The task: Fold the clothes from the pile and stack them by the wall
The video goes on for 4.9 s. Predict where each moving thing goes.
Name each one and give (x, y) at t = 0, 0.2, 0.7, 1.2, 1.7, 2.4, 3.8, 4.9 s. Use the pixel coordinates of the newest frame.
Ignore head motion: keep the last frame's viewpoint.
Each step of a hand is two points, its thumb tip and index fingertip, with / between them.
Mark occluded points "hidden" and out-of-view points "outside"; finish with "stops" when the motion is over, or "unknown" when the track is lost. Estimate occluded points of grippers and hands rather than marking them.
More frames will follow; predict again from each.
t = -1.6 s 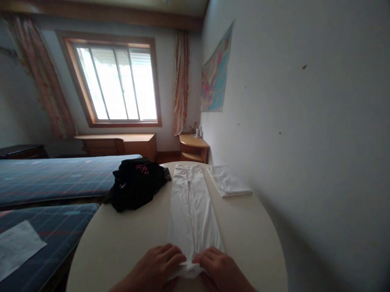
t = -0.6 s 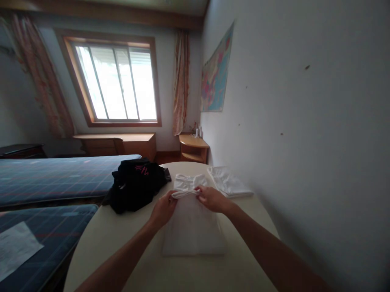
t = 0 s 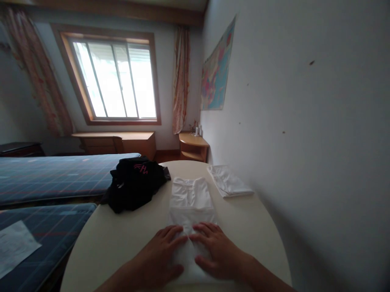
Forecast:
white garment: (191, 217) (189, 235) (190, 245) (190, 238) (189, 230) (190, 231) (191, 229) (191, 252)
left hand: (177, 271)/(189, 239) (177, 269)/(185, 252) (173, 243)/(175, 237) (175, 205)/(175, 203) (174, 190)/(175, 185) (184, 203)/(186, 193) (175, 188)/(176, 186) (155, 285)/(167, 285)
right hand: (198, 264)/(189, 239) (200, 291)/(189, 269) (206, 241)/(205, 236) (203, 202)/(204, 201) (203, 190)/(199, 184) (184, 215)/(185, 198) (206, 187)/(204, 184) (221, 286)/(216, 276)

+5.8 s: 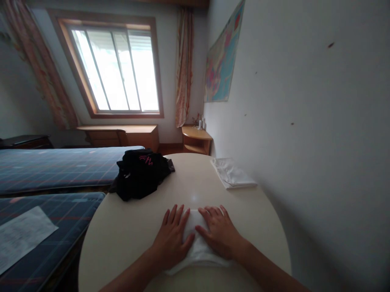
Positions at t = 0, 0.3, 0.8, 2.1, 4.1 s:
white garment: (196, 239) (202, 242) (214, 224) (235, 174) (232, 169)
black T-shirt with pink lettering: (141, 172) (141, 172) (141, 172) (141, 172) (180, 187)
left hand: (193, 234)/(190, 211) (193, 235)/(190, 209) (198, 209)/(195, 192) (192, 204)/(191, 192) (175, 198)/(174, 189)
right hand: (196, 225)/(198, 210) (190, 212)/(192, 209) (210, 200)/(211, 199) (235, 165)/(238, 163) unknown

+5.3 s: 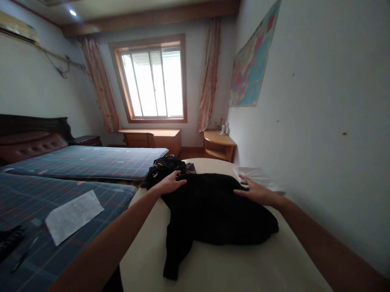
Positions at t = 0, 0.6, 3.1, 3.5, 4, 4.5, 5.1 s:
black T-shirt with pink lettering: (210, 209) (215, 219) (203, 208) (201, 207) (213, 205) (199, 204) (202, 227)
left hand: (187, 181)/(183, 172) (190, 214)/(195, 204) unknown

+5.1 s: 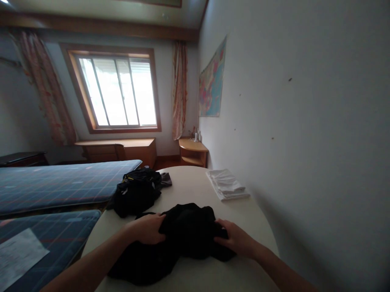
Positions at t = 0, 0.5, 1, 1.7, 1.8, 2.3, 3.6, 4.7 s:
black T-shirt with pink lettering: (177, 238) (177, 225) (172, 221) (168, 212) (168, 213) (172, 213) (180, 195) (178, 218)
left hand: (164, 238)/(169, 228) (163, 174)/(161, 176) (167, 199)/(164, 186) (158, 183)/(155, 175) (157, 188)/(155, 181) (148, 201)/(148, 198) (135, 201)/(139, 198) (128, 223)/(125, 243)
right hand: (217, 241)/(212, 227) (221, 175)/(218, 174) (203, 200)/(206, 182) (200, 184)/(201, 182) (196, 192)/(200, 193) (203, 208)/(203, 207) (241, 199)/(236, 199) (248, 263)/(238, 263)

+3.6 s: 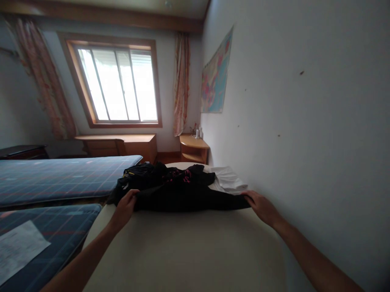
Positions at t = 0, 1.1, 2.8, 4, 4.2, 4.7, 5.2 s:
black T-shirt with pink lettering: (182, 191) (180, 215) (179, 235) (175, 223) (175, 222) (169, 213) (171, 217)
left hand: (136, 196)/(140, 194) (130, 218)/(126, 238) outside (155, 182)/(155, 172) (154, 176)/(153, 176) (144, 173)/(140, 163) (188, 199)/(186, 189)
right hand: (245, 197)/(239, 196) (251, 261)/(241, 260) outside (206, 182)/(210, 178) (205, 179)/(206, 178) (209, 163)/(209, 160) (199, 187)/(195, 173)

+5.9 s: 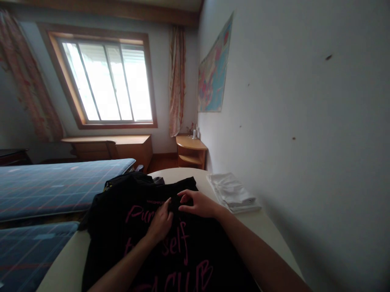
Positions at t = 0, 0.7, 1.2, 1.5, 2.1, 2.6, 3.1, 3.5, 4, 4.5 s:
black T-shirt with pink lettering: (160, 245) (162, 242) (161, 236) (161, 237) (163, 244) (163, 248) (160, 246) (162, 242) (162, 243) (164, 245)
left hand: (171, 210)/(171, 198) (186, 188)/(189, 184) (195, 181)/(197, 169) (194, 190)/(199, 179) (181, 203)/(182, 195) (149, 186)/(150, 186) (154, 189)/(155, 187) (154, 177)/(154, 178) (155, 178)/(154, 174) (181, 206)/(178, 200)
right hand: (181, 208)/(180, 195) (209, 223)/(198, 211) (225, 206)/(218, 202) (216, 216)/(206, 205) (204, 229)/(202, 212) (208, 211)/(211, 217) (196, 186)/(195, 186) (194, 180)/(195, 183) (191, 184)/(191, 180) (191, 197)/(195, 190)

